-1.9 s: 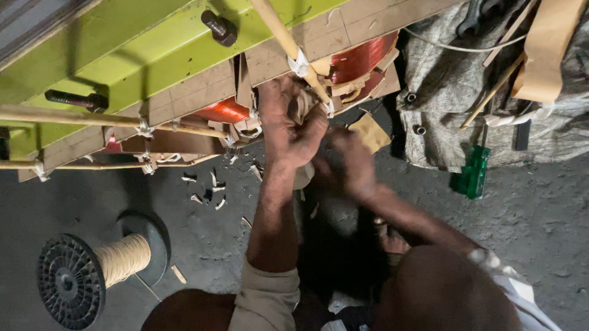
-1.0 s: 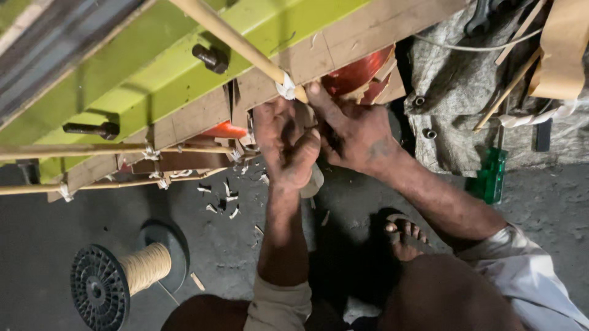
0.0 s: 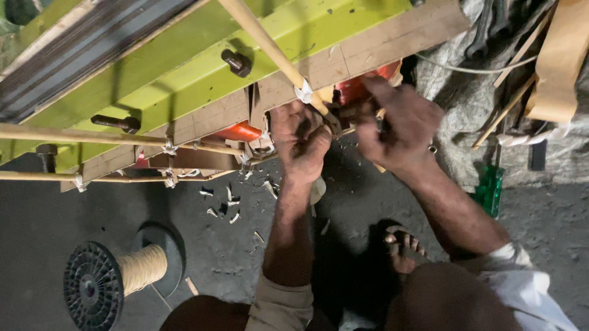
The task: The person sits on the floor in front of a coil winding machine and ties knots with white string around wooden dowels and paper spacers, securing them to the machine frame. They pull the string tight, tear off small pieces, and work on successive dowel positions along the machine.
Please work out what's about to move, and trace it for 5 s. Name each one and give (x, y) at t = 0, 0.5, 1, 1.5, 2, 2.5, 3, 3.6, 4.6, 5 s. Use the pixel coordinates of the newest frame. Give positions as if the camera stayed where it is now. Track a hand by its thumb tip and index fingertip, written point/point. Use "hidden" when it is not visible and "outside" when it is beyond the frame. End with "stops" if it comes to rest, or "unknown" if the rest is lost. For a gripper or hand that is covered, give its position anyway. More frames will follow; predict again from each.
small tan paper piece: (379, 166) (379, 166) (379, 166) (379, 166) (379, 166) (379, 166) (379, 166) (379, 166) (348, 171) (340, 172)
left hand: (327, 126)/(305, 104) (341, 100)/(310, 85) (346, 117)/(333, 83) (322, 98)/(327, 89) (314, 123)/(313, 98) (308, 96)/(318, 92) (312, 110)/(307, 104) (324, 113)/(313, 101) (313, 218)/(310, 212) (334, 167)/(327, 135)
right hand: (360, 106)/(361, 75) (334, 100)/(338, 86) (319, 132)/(329, 104) (348, 172)/(343, 149) (336, 138)/(327, 106) (370, 137)/(355, 121) (415, 183)/(415, 162) (384, 180)/(386, 160) (369, 178)/(365, 169) (385, 124)/(359, 118)

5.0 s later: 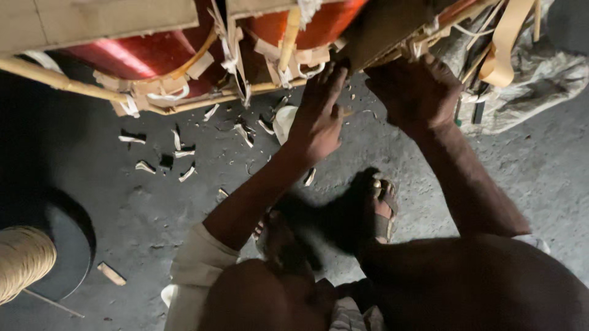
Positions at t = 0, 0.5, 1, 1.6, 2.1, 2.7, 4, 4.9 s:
small tan paper piece: (346, 113) (342, 102) (344, 105) (307, 165) (314, 169) (323, 178) (308, 183) (321, 185)
left hand: (338, 107)/(342, 66) (332, 119)/(334, 78) (334, 113)/(329, 110) (307, 170)/(301, 163) (295, 171)/(297, 160) (287, 190)/(295, 182) (245, 239)/(249, 217) (314, 190)/(300, 195)
right hand: (432, 58)/(387, 50) (411, 47)/(389, 38) (401, 65)/(385, 55) (324, 168)/(312, 153) (337, 161)/(331, 154) (350, 168)/(344, 167) (338, 158)/(324, 149) (321, 185)/(319, 172)

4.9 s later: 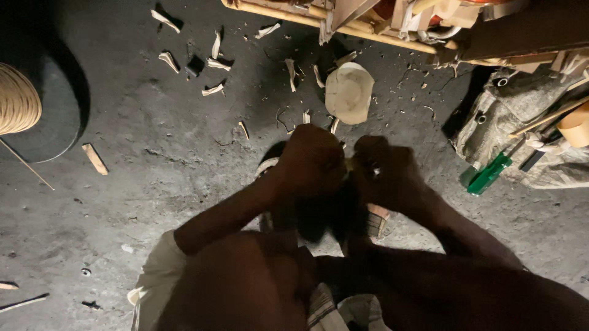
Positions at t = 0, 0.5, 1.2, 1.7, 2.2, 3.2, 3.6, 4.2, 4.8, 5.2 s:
small tan paper piece: (349, 165) (352, 167) (323, 125) (329, 127) (343, 149) (368, 136) (339, 136) (385, 63) (410, 57) (418, 67)
left hand: (342, 167)/(325, 166) (345, 175)/(345, 161) (322, 125)/(323, 124) (330, 124)/(335, 119) (346, 140)/(356, 131) (372, 132)/(379, 116) (343, 133)/(352, 121) (378, 55)/(377, 29) (420, 44)/(419, 21) (402, 53)/(410, 29)
right hand: (352, 166)/(358, 152) (365, 160)/(369, 140) (349, 124)/(353, 112) (348, 127)/(360, 118) (353, 130)/(361, 120) (413, 110)/(426, 96) (353, 112)/(376, 86) (471, 103)/(477, 93) (472, 59)/(482, 36) (442, 50)/(451, 28)

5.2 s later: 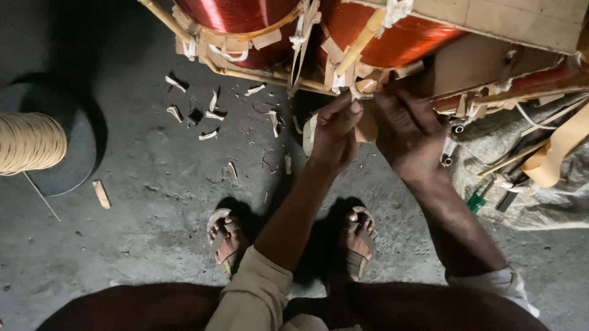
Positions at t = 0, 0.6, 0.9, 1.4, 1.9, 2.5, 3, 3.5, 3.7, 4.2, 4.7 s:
small tan paper piece: (367, 118) (364, 116) (366, 113) (360, 118) (359, 120) (357, 126) (363, 126) (365, 124) (366, 119) (368, 118) (370, 116)
left hand: (357, 108)/(362, 91) (358, 100)/(359, 94) (360, 108)/(358, 92) (364, 104)/(364, 91) (366, 105)/(368, 93) (368, 95)/(373, 96) (365, 104)/(367, 95) (368, 109)/(366, 101) (372, 103)/(371, 102) (368, 97)/(374, 104) (356, 109)/(359, 109)
right hand: (379, 105)/(378, 89) (385, 96)/(376, 87) (383, 99)/(383, 80) (374, 97)/(373, 86) (370, 98)/(376, 93) (385, 114)/(369, 103) (379, 102)/(370, 89) (372, 99)/(371, 90) (376, 98)/(374, 94) (386, 115)/(367, 95) (365, 107)/(384, 88)

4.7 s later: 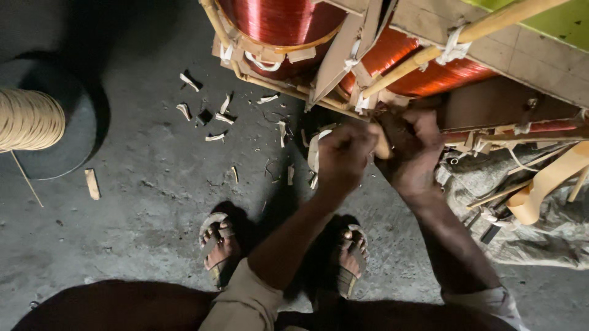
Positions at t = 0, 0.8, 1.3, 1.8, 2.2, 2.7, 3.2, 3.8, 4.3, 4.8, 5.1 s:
small tan paper piece: (381, 141) (409, 112) (396, 97) (400, 97) (397, 98) (388, 114) (369, 140) (387, 124) (389, 108) (393, 100) (391, 105)
left hand: (368, 132)/(370, 133) (385, 119)/(387, 120) (385, 122)/(385, 116) (385, 113)/(384, 118) (381, 116)/(383, 114) (387, 130)/(384, 114) (374, 124)/(373, 120) (365, 127)/(376, 115) (377, 117)/(379, 114) (382, 119)/(379, 116) (380, 117)/(378, 119)
right hand: (379, 131)/(400, 117) (378, 172)/(385, 154) (380, 152)/(381, 147) (397, 159)/(402, 151) (403, 165)/(397, 138) (392, 159)/(400, 146) (386, 131)/(379, 127) (404, 123)/(403, 119) (388, 185)/(361, 166) (386, 157)/(405, 156) (377, 167)/(388, 142)

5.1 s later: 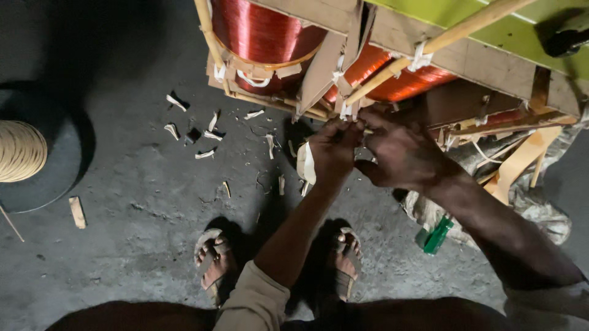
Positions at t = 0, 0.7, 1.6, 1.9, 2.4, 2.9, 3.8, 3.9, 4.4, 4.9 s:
small tan paper piece: (368, 112) (364, 122) (356, 121) (355, 123) (370, 131) (372, 132) (360, 128) (359, 129) (362, 129) (370, 127)
left hand: (359, 124)/(357, 126) (362, 133)/(352, 129) (352, 126)/(345, 118) (362, 129)/(350, 117) (362, 126)/(356, 120) (367, 129)/(359, 120) (345, 124)/(350, 118) (346, 122)/(351, 118) (346, 121)/(351, 114) (351, 118)/(355, 114)
right hand: (362, 169)/(369, 145) (367, 168)/(372, 161) (371, 125)/(369, 123) (377, 126)/(368, 124) (312, 199)/(322, 178) (310, 187)/(311, 176) (359, 152)/(375, 123) (362, 160)/(378, 136) (348, 166)/(366, 138) (359, 159)/(369, 128)

